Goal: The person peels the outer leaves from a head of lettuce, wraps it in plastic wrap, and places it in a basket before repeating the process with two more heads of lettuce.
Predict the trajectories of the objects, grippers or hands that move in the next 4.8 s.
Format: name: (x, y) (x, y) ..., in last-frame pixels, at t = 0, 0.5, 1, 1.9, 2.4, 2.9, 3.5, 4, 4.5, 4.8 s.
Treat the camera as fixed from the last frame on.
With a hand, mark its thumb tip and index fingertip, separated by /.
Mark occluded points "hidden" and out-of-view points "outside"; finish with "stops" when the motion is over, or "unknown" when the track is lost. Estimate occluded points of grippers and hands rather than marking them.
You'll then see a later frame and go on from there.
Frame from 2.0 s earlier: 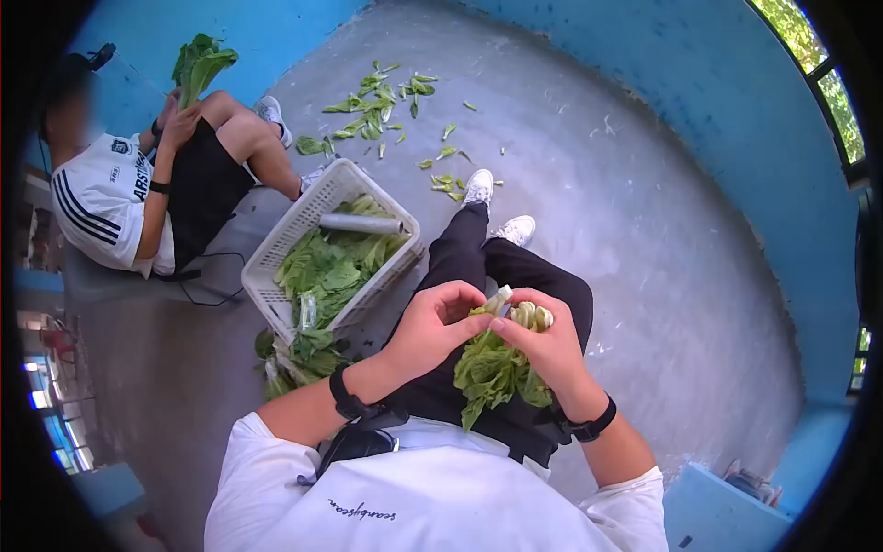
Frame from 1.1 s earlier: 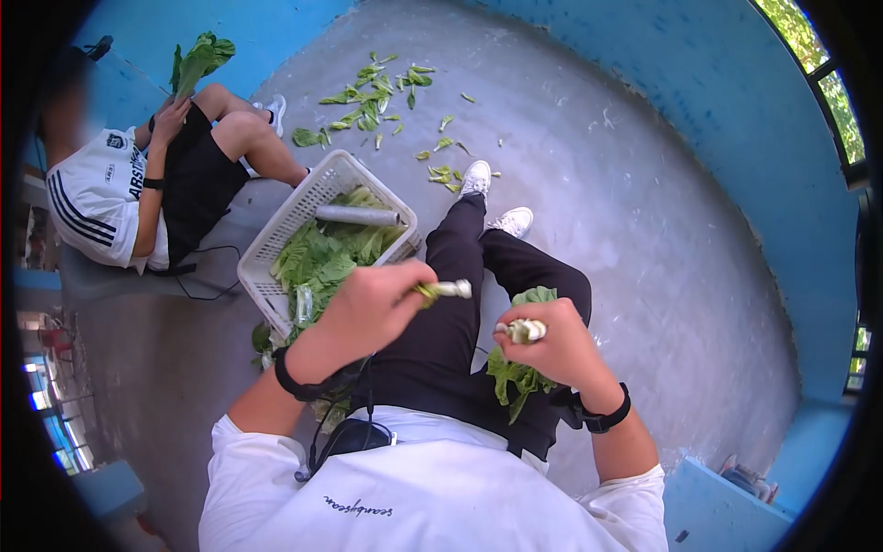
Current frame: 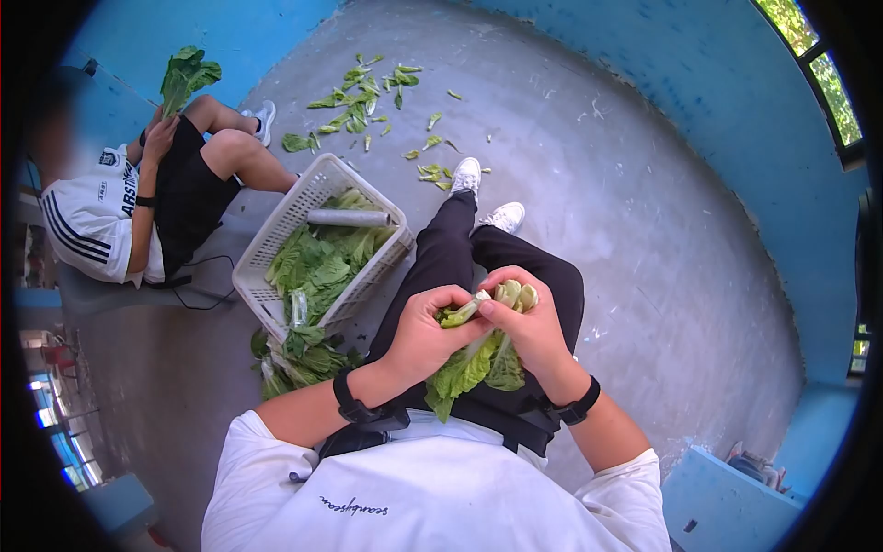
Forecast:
bunch of green lettuce: (488, 345) (505, 355) (518, 340) (502, 400) (515, 427) (507, 385) (521, 329) (526, 400) (555, 334) (549, 332)
small lettuce stalk: (459, 312) (444, 317) (447, 349) (463, 400) (473, 428) (462, 356) (474, 360) (474, 394) (426, 298) (419, 303)
left hand: (488, 322)/(480, 320) (458, 323)/(466, 318) (463, 361)/(465, 350) (452, 404)/(437, 390) (460, 434)/(449, 420) (458, 365)/(458, 355) (467, 364)/(452, 373) (469, 398)/(457, 387) (425, 294)/(427, 322) (422, 282)/(436, 304)
right hand: (479, 304)/(483, 287) (490, 322)/(490, 303) (479, 355)/(485, 335) (478, 408)/(471, 394) (485, 434)/(472, 427) (475, 370)/(477, 360) (478, 370)/(484, 361) (516, 384)/(507, 383) (546, 271)/(551, 239) (542, 281)/(544, 248)

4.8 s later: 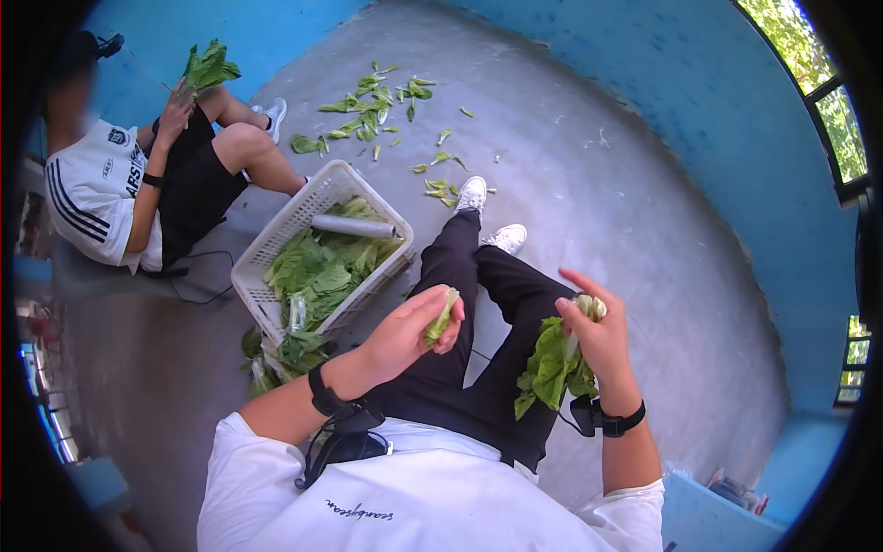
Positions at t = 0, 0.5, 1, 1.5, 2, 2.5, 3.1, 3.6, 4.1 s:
bunch of green lettuce: (560, 353) (508, 372) (493, 379) (501, 381) (507, 380) (500, 373) (499, 363) (495, 361) (483, 364)
small lettuce stalk: (440, 319) (473, 325) (481, 325) (484, 339) (475, 350) (486, 335) hidden hidden hidden
left hand: (445, 298)/(456, 320) (484, 334)/(490, 330) (488, 340)/(485, 315) (490, 350)/(495, 326) (486, 328)/(492, 325) (492, 315)/(491, 321) (495, 317)/(494, 313) (502, 325)/(498, 308) (498, 322)/(495, 299)
right hand: (557, 304)/(560, 272) (500, 326)/(500, 304) (489, 337)/(495, 309) (488, 337)/(489, 331) (488, 350)/(486, 330) (511, 312)/(499, 303) (515, 288)/(502, 290) (528, 288)/(497, 290) (514, 292)/(494, 290)

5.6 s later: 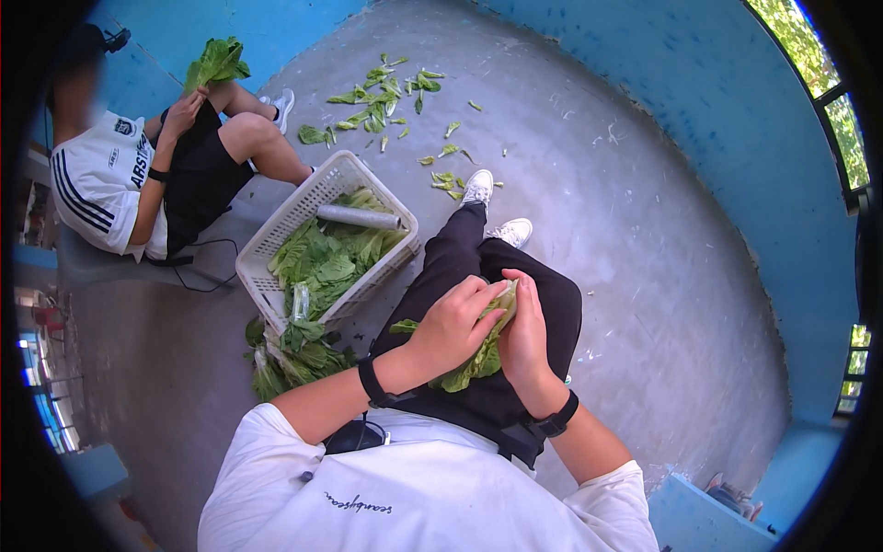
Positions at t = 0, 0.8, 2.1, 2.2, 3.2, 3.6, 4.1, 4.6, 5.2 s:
bunch of green lettuce: (480, 345) (479, 347) (468, 350) (467, 349) (477, 378) (473, 377) (466, 385) (459, 387) (438, 359)
left hand: (493, 311)/(503, 286) (478, 320)/(497, 294) (480, 326)/(468, 281) (482, 329)/(472, 278) (491, 383)/(493, 316) (486, 384)/(492, 352) (488, 380)/(502, 348) (489, 406)/(503, 351) (402, 360)/(430, 318)
right hand: (528, 279)/(505, 274) (527, 278)/(505, 272) (514, 285)/(490, 277) (511, 287)/(486, 279) (471, 338)/(470, 302) (457, 361)/(453, 306) (460, 380)/(450, 338) (471, 361)/(476, 361) (500, 288)/(496, 281)

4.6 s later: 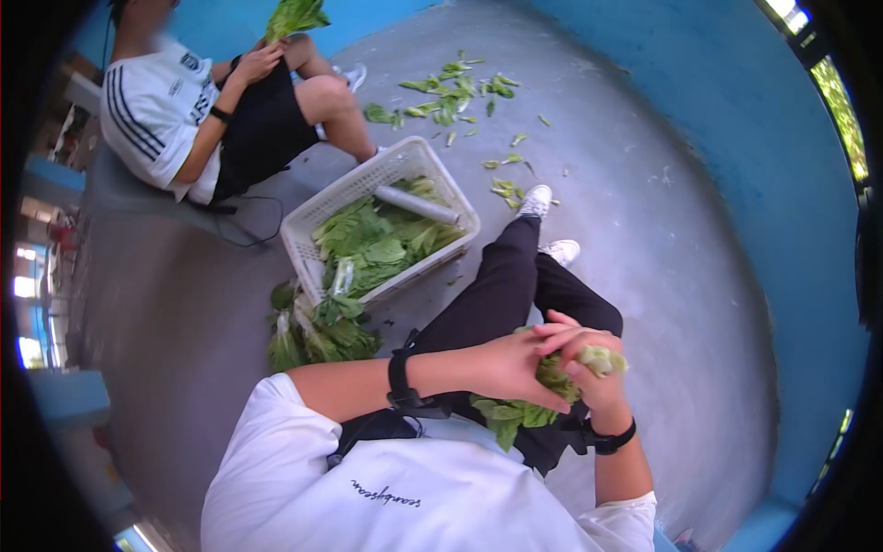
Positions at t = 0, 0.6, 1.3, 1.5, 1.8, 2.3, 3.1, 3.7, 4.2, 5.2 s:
bunch of green lettuce: (541, 389) (525, 360) (608, 299) (619, 282) (618, 284) (618, 291) (621, 365) (589, 375) (589, 370) (599, 377)
roll of plastic wrap: (417, 204) (417, 204) (417, 204) (417, 204) (412, 206) (414, 218) (490, 279) (518, 333) stops
left hand: (565, 410)/(580, 361) (484, 355)/(517, 319) (405, 200)/(402, 191) (426, 224)/(427, 206) (440, 223)/(447, 212) (434, 230)/(442, 216) (498, 218)/(518, 214) (554, 282)/(573, 270) (546, 288)/(561, 272) (549, 275)/(587, 275)
right hand: (562, 365)/(564, 366) (606, 302)/(599, 295) (681, 259)/(678, 262) (680, 244)/(679, 250) (671, 247)/(672, 256) (670, 259)/(671, 265) (622, 340)/(628, 337) (569, 349)/(572, 334) (572, 345)/(582, 339) (582, 360)/(591, 347)

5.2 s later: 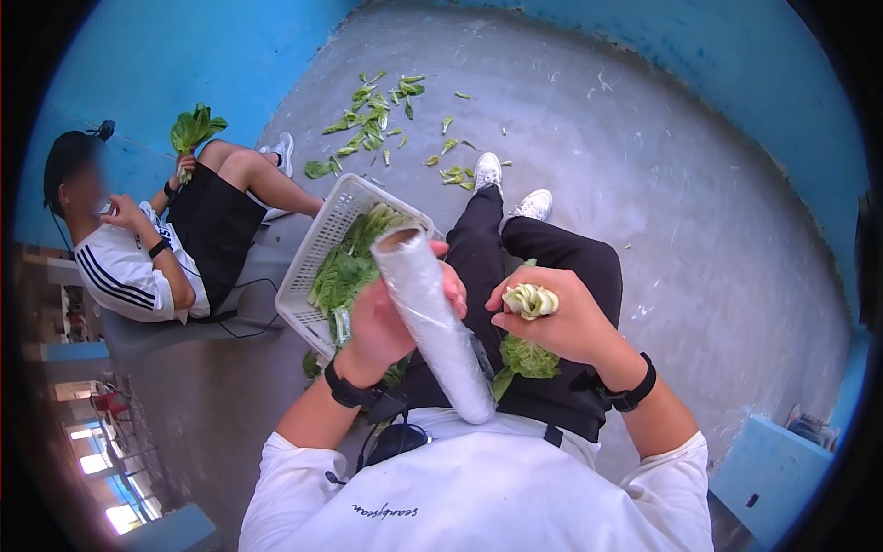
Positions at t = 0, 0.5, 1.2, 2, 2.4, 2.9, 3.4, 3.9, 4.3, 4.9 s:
bunch of green lettuce: (528, 337) (527, 348) (573, 352) (635, 340) (566, 344) (574, 350) (580, 355) (593, 357) (610, 327) (563, 343)
roll of plastic wrap: (435, 326) (430, 317) (448, 322) (461, 339) (493, 345) (495, 346) (490, 353) (479, 350) (489, 335) (492, 338)
left hand: (366, 273)/(445, 244) (358, 271)/(424, 250) (413, 261)/(449, 256) (449, 304)/(476, 287) (510, 337)/(514, 311) (512, 340)/(516, 307) (497, 347)/(508, 318) (479, 339)/(497, 309) (491, 316)/(512, 305) (499, 328)/(506, 301)
right hand: (499, 325)/(501, 309) (495, 350)/(501, 332) (561, 376)/(573, 361) (613, 323)/(616, 309) (532, 345)/(543, 322) (537, 353)/(544, 332) (540, 365)/(551, 347) (563, 369)/(570, 355) (588, 299)/(595, 292) (523, 353)/(534, 335)

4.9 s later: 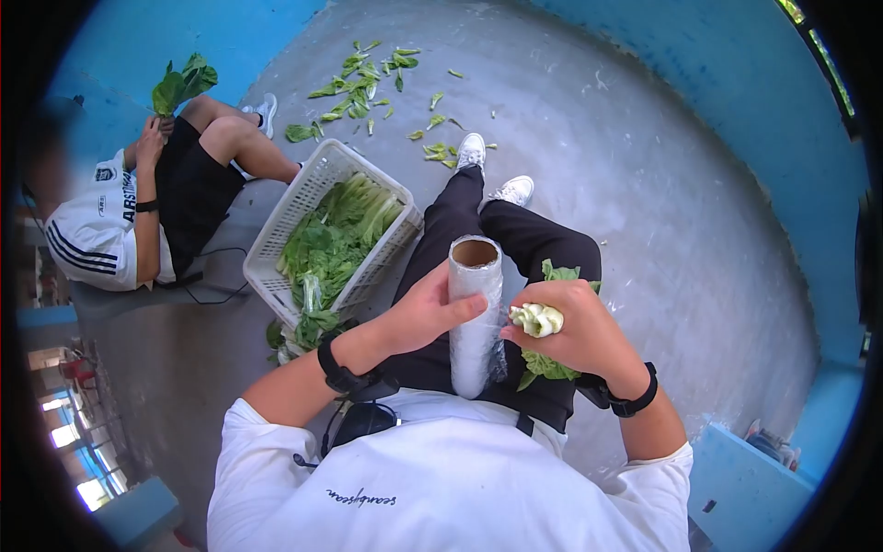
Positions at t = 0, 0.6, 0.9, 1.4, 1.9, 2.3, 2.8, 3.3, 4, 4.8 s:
bunch of green lettuce: (549, 328) (565, 338) (571, 350) (559, 333) (572, 353) (578, 343) (578, 317) (563, 359) (602, 364) (635, 362)
roll of plastic wrap: (475, 317) (475, 331) (478, 330) (470, 324) (440, 318) (431, 309) (432, 311) (428, 317) (366, 259) (288, 249)
left hand: (485, 307)/(492, 280) (501, 341)/(498, 310) (501, 340)/(501, 311) (495, 330)/(494, 299) (461, 318)/(454, 277) (444, 296)/(442, 264) (443, 283)/(447, 261) (435, 289)/(444, 268) (296, 189)/(324, 192) (268, 211)/(259, 213)
right hand: (507, 336)/(520, 317) (530, 359)/(534, 343) (529, 345)/(545, 337) (519, 333)/(536, 325) (542, 332)/(554, 331) (536, 364)/(530, 324) (535, 375)/(529, 369) (524, 368)/(533, 359) (577, 381)/(585, 376) (617, 347)/(627, 339)

